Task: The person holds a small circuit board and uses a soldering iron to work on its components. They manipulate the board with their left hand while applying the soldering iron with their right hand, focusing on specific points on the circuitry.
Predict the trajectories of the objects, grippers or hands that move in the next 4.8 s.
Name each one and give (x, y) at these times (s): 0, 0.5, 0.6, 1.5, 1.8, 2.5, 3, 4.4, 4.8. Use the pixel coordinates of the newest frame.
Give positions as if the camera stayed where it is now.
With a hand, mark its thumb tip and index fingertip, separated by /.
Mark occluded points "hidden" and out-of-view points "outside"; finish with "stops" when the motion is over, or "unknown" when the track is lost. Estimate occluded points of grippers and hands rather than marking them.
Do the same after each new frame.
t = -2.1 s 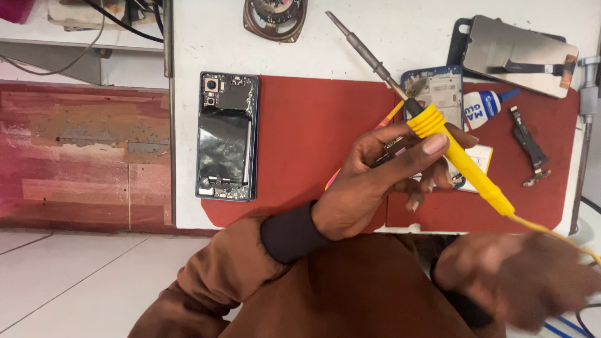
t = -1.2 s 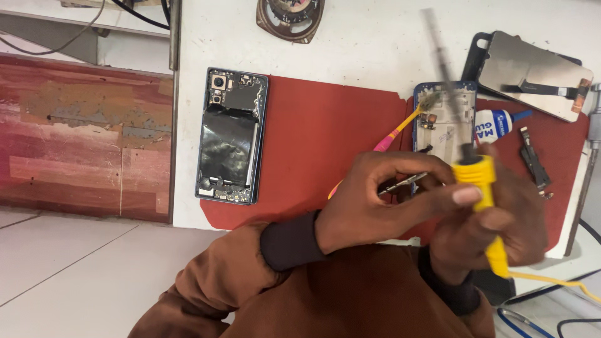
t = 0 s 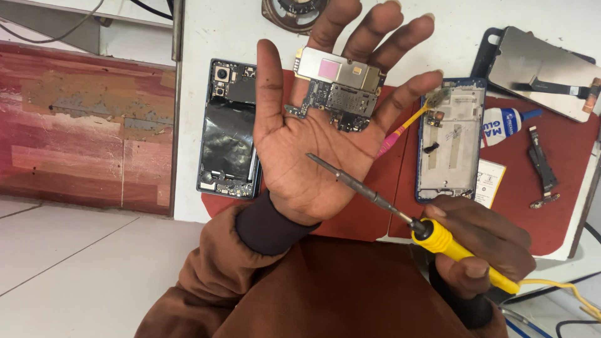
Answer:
yellow soldering iron: (429, 234) (435, 234) (437, 235) (566, 249) (457, 239) (499, 213) (539, 189) (430, 166) (429, 168)
small circuit board: (336, 89) (327, 85) (325, 84) (319, 85) (326, 84) (354, 103) (362, 99) (362, 81) (361, 81)
left hand: (255, 46)/outside (244, 48)/outside (243, 47)/outside (236, 44)/outside (235, 48)/outside (335, 69)/(362, 52) (342, 59)/(372, 56) (329, 45)/(378, 50) (334, 45)/(361, 70)
right hand: (484, 271)/(445, 208) (490, 268)/(450, 209) (491, 268)/(451, 211) (599, 284)/(553, 246) (545, 265)/(512, 240) outside/(576, 212) (583, 211)/(533, 181) (418, 169)/(437, 146) (418, 170)/(433, 145)

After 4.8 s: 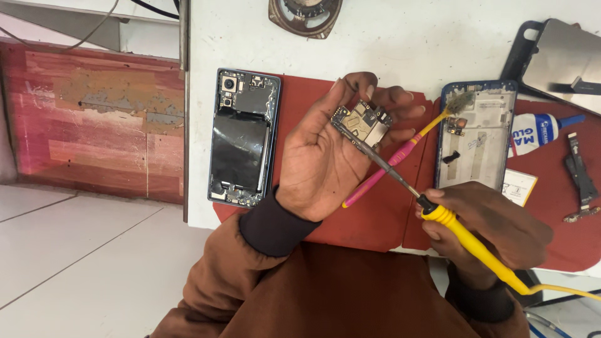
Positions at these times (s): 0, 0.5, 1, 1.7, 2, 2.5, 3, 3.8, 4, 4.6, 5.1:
yellow soldering iron: (435, 212) (434, 211) (432, 214) (432, 219) (432, 220) (432, 218) (450, 213) (539, 212) (509, 213) (499, 221) (493, 226)
small circuit board: (362, 123) (361, 123) (361, 124) (359, 126) (360, 126) (358, 124) (362, 128) (354, 138) (354, 137) (344, 147) (342, 149)
left hand: (335, 84)/(362, 114) (333, 83)/(358, 117) (330, 83)/(360, 116) (327, 85)/(355, 125) (328, 85)/(354, 124) (326, 82)/(352, 122) (336, 88)/(363, 130) (328, 101)/(363, 121) (324, 96)/(367, 126) (325, 130)/(365, 148) (327, 155)/(370, 152)
right hand: (423, 213)/(441, 188) (414, 215)/(444, 184) (416, 214)/(441, 194) (415, 218)/(442, 199) (418, 220)/(443, 202) (415, 219)/(445, 201) (467, 218)/(455, 190) (546, 225)/(522, 188) (534, 241)/(511, 198) (528, 242)/(492, 205) (529, 253)/(494, 199)

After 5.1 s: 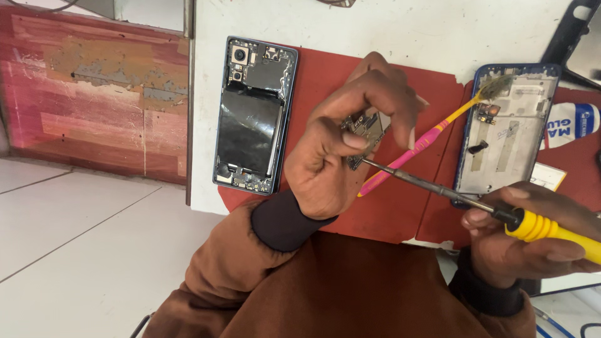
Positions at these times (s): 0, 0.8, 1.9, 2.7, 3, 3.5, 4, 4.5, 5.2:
small circuit board: (366, 134) (363, 144) (361, 145) (360, 148) stops
left hand: (348, 140)/(398, 138) (350, 124)/(384, 142) (361, 125)/(377, 132) (357, 125)/(375, 133) (359, 126)/(375, 135) (359, 128)/(373, 140) stops
right hand: (566, 255)/(522, 193) (559, 260)/(516, 195) (556, 255)/(519, 195) (533, 240)/(534, 196) (536, 245)/(552, 202) (495, 222)/(567, 224) (485, 206)/(563, 247) (481, 205)/(560, 249) (475, 202)/(564, 248)

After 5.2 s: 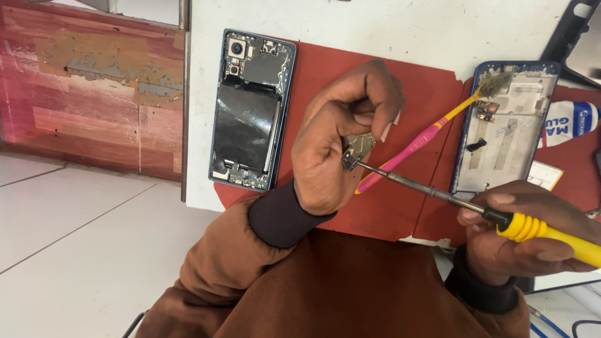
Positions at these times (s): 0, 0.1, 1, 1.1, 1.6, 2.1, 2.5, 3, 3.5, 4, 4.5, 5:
yellow soldering iron: (513, 224) (513, 225) (513, 225) (512, 223) (511, 222) (512, 222) (516, 222) (561, 232) (555, 231) (550, 230) (529, 199) (523, 210)
small circuit board: (358, 146) (358, 146) (358, 145) (359, 143) (367, 132) (367, 130) (369, 130) (366, 136) (360, 224) (347, 189) (369, 191) (360, 168)
pink and yellow toothbrush: (426, 135) (426, 135) (426, 135) (426, 135) (426, 135) (426, 135) (426, 135) (426, 135) (382, 140) (324, 115) stops
left hand: (355, 124)/(371, 135) (353, 124)/(370, 136) (355, 123)/(368, 137) (356, 121)/(367, 139) (353, 110)/(384, 117) (353, 113)/(383, 116) (356, 114)/(382, 120) (359, 125)/(386, 114) (383, 197)/(390, 144) (376, 172)/(383, 144) (393, 226)/(390, 154) (355, 183)/(347, 161)
right hand: (472, 200)/(561, 244) (471, 199)/(560, 243) (488, 208)/(564, 243) (492, 205)/(565, 244) (483, 193)/(563, 245) (483, 194)/(563, 244) (492, 213)/(564, 234) (554, 220)/(586, 221) (590, 264)/(563, 245) (554, 259)/(517, 226) (535, 255)/(499, 228) (524, 255)/(505, 228)

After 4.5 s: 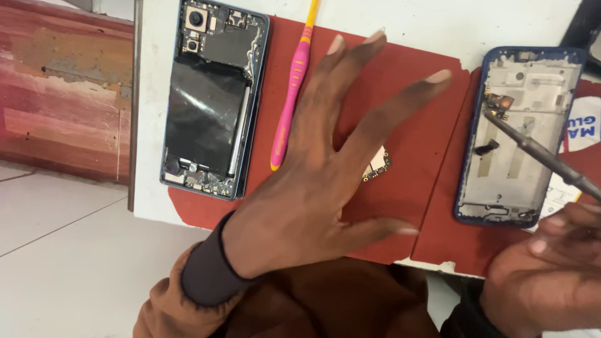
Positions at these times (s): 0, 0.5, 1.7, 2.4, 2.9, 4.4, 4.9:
yellow soldering iron: (592, 190) (582, 206) (562, 242) (567, 241) (580, 218) (597, 253) outside
small circuit board: (375, 163) (358, 132) (372, 97) (370, 92) (377, 92) (382, 75) (376, 77)
opened phone with black battery and cameras: (216, 99) (216, 99) (216, 99) (216, 99) (213, 96) (196, 104) (196, 104)
left hand: (414, 225)/(418, 86) (351, 159)/(337, 122) (362, 128)/(342, 93) (360, 129)/(346, 88) (364, 141)/(350, 85) (366, 123)/(356, 72) (362, 124)/(351, 72)
right hand: outside/(546, 233) (592, 271)/(552, 233) (546, 249)/(557, 230) (585, 244)/(580, 231) (587, 233)/(580, 221) outside/(599, 239) outside/(598, 237)

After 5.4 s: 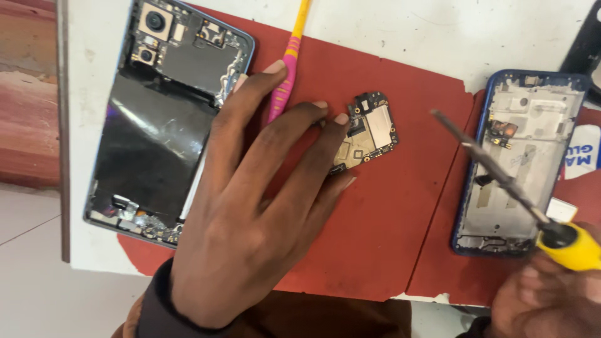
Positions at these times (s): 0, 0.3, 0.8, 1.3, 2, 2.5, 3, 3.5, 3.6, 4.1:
yellow soldering iron: (564, 240) (554, 252) (542, 281) (526, 295) (510, 287) (498, 300) (469, 293) (463, 291) (467, 288) (468, 291)
small circuit board: (363, 132) (359, 142) (331, 180) (331, 200) (331, 200) (347, 171) (351, 155) (353, 153) stops
pink and yellow toothbrush: (289, 64) (289, 64) (289, 64) (289, 64) (289, 64) (289, 64) (288, 71) (286, 84) stops
left hand: (343, 178)/(337, 126) (340, 188)/(330, 137) (322, 227)/(305, 174) (336, 261)/(306, 169) (339, 239)/(292, 122) (333, 226)/(334, 158) (338, 212)/(355, 146) (339, 211)/(353, 153) stops
right hand: (542, 258)/(537, 263) (553, 260)/(538, 261) (554, 308)/(554, 282) (526, 305)/(546, 285) (495, 287)/(527, 282) (482, 295)/(503, 288) (451, 296)/(473, 274) (452, 296)/(473, 266) (457, 299)/(476, 267) (461, 293)/(479, 263)

